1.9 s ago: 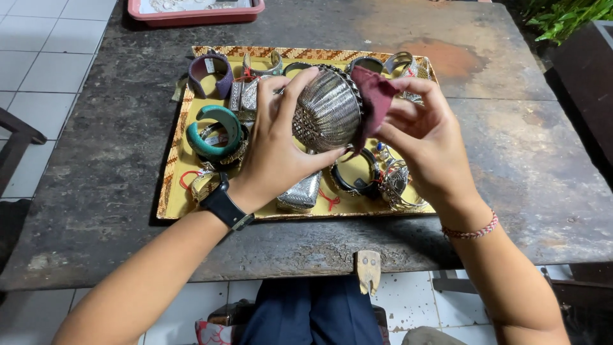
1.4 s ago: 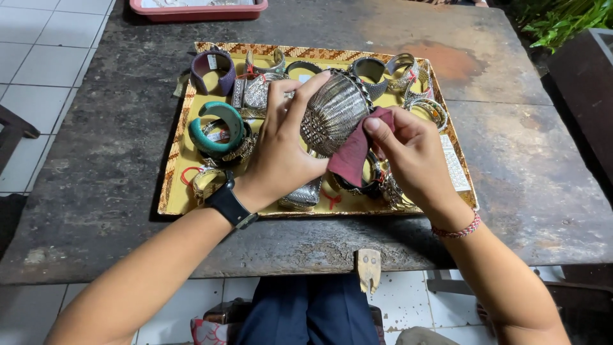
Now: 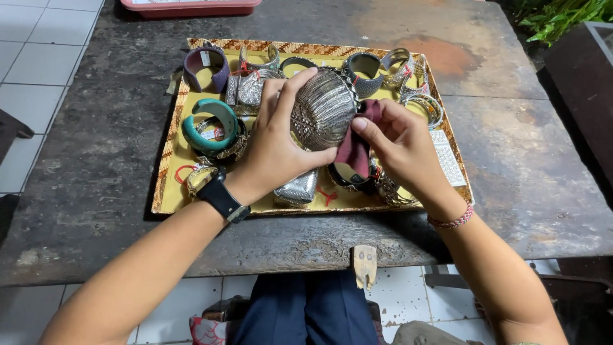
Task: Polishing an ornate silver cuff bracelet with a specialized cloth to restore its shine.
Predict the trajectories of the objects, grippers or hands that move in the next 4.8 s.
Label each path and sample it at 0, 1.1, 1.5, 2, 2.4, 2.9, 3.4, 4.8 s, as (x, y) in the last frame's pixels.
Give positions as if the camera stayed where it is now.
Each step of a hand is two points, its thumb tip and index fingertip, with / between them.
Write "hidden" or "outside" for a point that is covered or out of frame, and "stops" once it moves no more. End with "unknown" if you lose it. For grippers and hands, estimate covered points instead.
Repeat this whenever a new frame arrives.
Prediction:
maroon polishing cloth: (358, 139) (370, 110) (355, 121) (357, 127) (356, 130) (353, 134) (348, 138) (358, 132)
left hand: (337, 148)/(312, 73) (344, 154)/(317, 76) (345, 154)/(316, 75) (333, 153)/(319, 74) (335, 159)/(326, 74) (328, 153)/(323, 73) (337, 145)/(327, 73) (334, 152)/(315, 68)
right hand: (356, 122)/(364, 132) (399, 88)/(379, 111) (348, 131)/(346, 99) (354, 130)/(339, 116) (367, 112)/(349, 135) (357, 119)/(361, 130) (347, 128)/(361, 142) (347, 141)/(356, 129)

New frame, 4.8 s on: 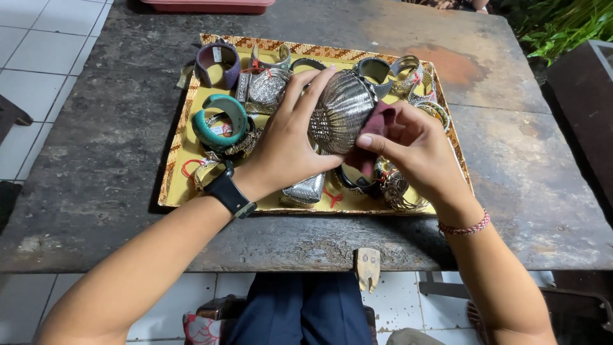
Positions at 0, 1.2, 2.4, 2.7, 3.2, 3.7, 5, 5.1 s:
woven silver bowl: (340, 111) (343, 107) (324, 103) (328, 109) (333, 105) (328, 109) (335, 108) (330, 98)
maroon polishing cloth: (372, 134) (383, 140) (330, 127) (342, 113) (340, 117) (347, 111) (339, 132) (339, 125)
left hand: (345, 153)/(333, 69) (348, 154)/(334, 67) (328, 134)/(314, 64) (354, 156)/(321, 70) (356, 153)/(322, 67) (347, 150)/(323, 66) (348, 157)/(335, 73) (338, 137)/(313, 57)
right hand: (360, 142)/(369, 131) (376, 124)/(368, 121) (329, 161)/(323, 126) (340, 147)/(337, 107) (342, 146)/(334, 109) (350, 139)/(344, 101) (337, 151)/(329, 119) (341, 151)/(334, 118)

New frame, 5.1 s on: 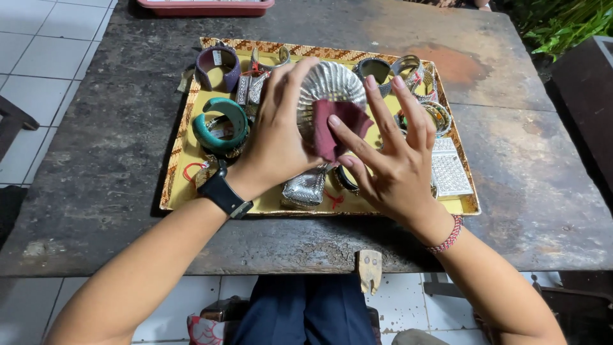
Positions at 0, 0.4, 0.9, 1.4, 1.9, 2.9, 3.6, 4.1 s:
woven silver bowl: (329, 101) (330, 114) (330, 106) (329, 99) (335, 104) (334, 113) (329, 110) (326, 104)
maroon polishing cloth: (339, 127) (351, 113) (335, 134) (340, 121) (341, 125) (349, 124) (357, 115) (333, 139)
left hand: (339, 139)/(312, 60) (351, 157)/(326, 70) (343, 148)/(326, 70) (346, 147)/(312, 58) (351, 152)/(322, 67) (345, 158)/(332, 73) (340, 158)/(330, 69) (330, 131)/(319, 65)
right hand: (340, 154)/(333, 121) (353, 145)/(350, 101) (333, 166)/(323, 125) (344, 152)/(337, 111) (342, 151)/(343, 108) (350, 150)/(347, 104) (363, 146)/(361, 94) (329, 183)/(325, 134)

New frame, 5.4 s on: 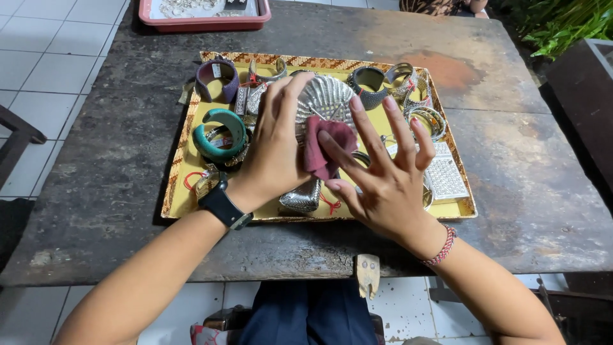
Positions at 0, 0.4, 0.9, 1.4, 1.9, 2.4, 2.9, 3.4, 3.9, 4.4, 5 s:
woven silver bowl: (321, 113) (321, 105) (316, 107) (321, 111) (329, 120) (329, 120) (331, 117) (335, 125) (331, 137) (333, 134) (341, 135)
maroon polishing cloth: (329, 146) (333, 136) (332, 135) (328, 145) (340, 138) (339, 140) (343, 142) (328, 153) (355, 117) (361, 115) (388, 117)
left hand: (332, 146)/(308, 77) (332, 133)/(299, 65) (345, 145)/(298, 67) (331, 145)/(310, 75) (345, 170)/(319, 83) (343, 164)/(321, 81) (345, 162)/(317, 76) (327, 159)/(323, 88) (345, 180)/(336, 97) (342, 175)/(337, 98) (350, 182)/(346, 106)
right hand: (326, 183)/(321, 138) (339, 178)/(330, 129) (343, 168)/(335, 123) (327, 180)/(318, 136) (336, 171)/(333, 124) (339, 171)/(329, 129) (348, 169)/(340, 125) (322, 189)/(312, 142) (373, 142)/(365, 97) (380, 135)/(371, 92) (380, 136)/(360, 94)

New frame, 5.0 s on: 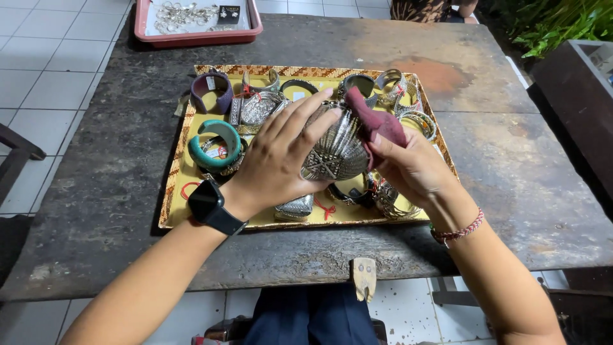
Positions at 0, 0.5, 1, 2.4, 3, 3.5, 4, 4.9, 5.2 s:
woven silver bowl: (332, 141) (337, 142) (334, 136) (333, 130) (330, 133) (328, 133) stops
maroon polishing cloth: (376, 123) (374, 130) (358, 149) (392, 110) (378, 115) (369, 132) (365, 133) (364, 134) (369, 137)
left hand: (344, 186)/(336, 113) (340, 190)/(344, 117) (349, 179)/(331, 102) (344, 172)/(313, 92) (339, 172)/(319, 96) (344, 180)/(320, 97) (351, 187)/(327, 103) (345, 180)/(321, 98) (345, 174)/(325, 102)
right hand: (369, 141)/(350, 101) (369, 144)/(360, 156) (342, 176)/(358, 149) (376, 121)/(370, 120) (371, 133)/(370, 132) (366, 144)/(362, 142) (369, 140)/(361, 147) (359, 147)/(362, 156) (362, 150)/(364, 153)

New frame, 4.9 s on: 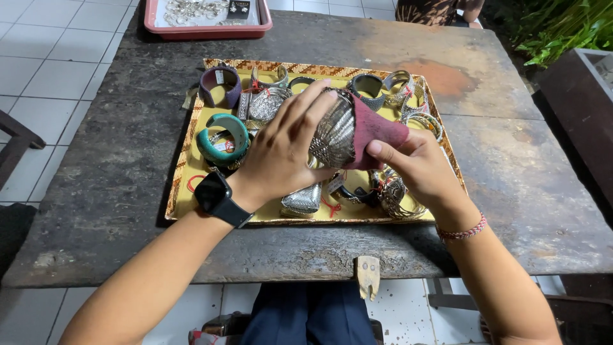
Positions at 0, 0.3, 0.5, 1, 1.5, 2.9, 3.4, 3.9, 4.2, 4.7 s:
woven silver bowl: (334, 129) (335, 133) (335, 139) (339, 135) (335, 139) (341, 143) (339, 135) (342, 134) (346, 136) (340, 134)
maroon polishing cloth: (374, 134) (379, 137) (375, 141) (375, 147) (373, 146) (393, 136) (378, 150) (387, 143) (372, 153) (384, 142)
left hand: (353, 179)/(334, 96) (353, 173)/(338, 100) (351, 190)/(351, 110) (357, 176)/(355, 114) (353, 183)/(356, 121) (327, 157)/(348, 126) (363, 186)/(347, 107) (356, 185)/(334, 93) (323, 142)/(348, 106) (345, 180)/(333, 92)
right hand: (369, 146)/(371, 156) (372, 150)/(373, 153) (373, 145)/(381, 163) (368, 153)/(358, 138) (359, 168)/(365, 142) (385, 138)/(372, 132) (361, 167)/(363, 122) (376, 158)/(365, 112) (352, 160)/(366, 145) (375, 158)/(367, 106)

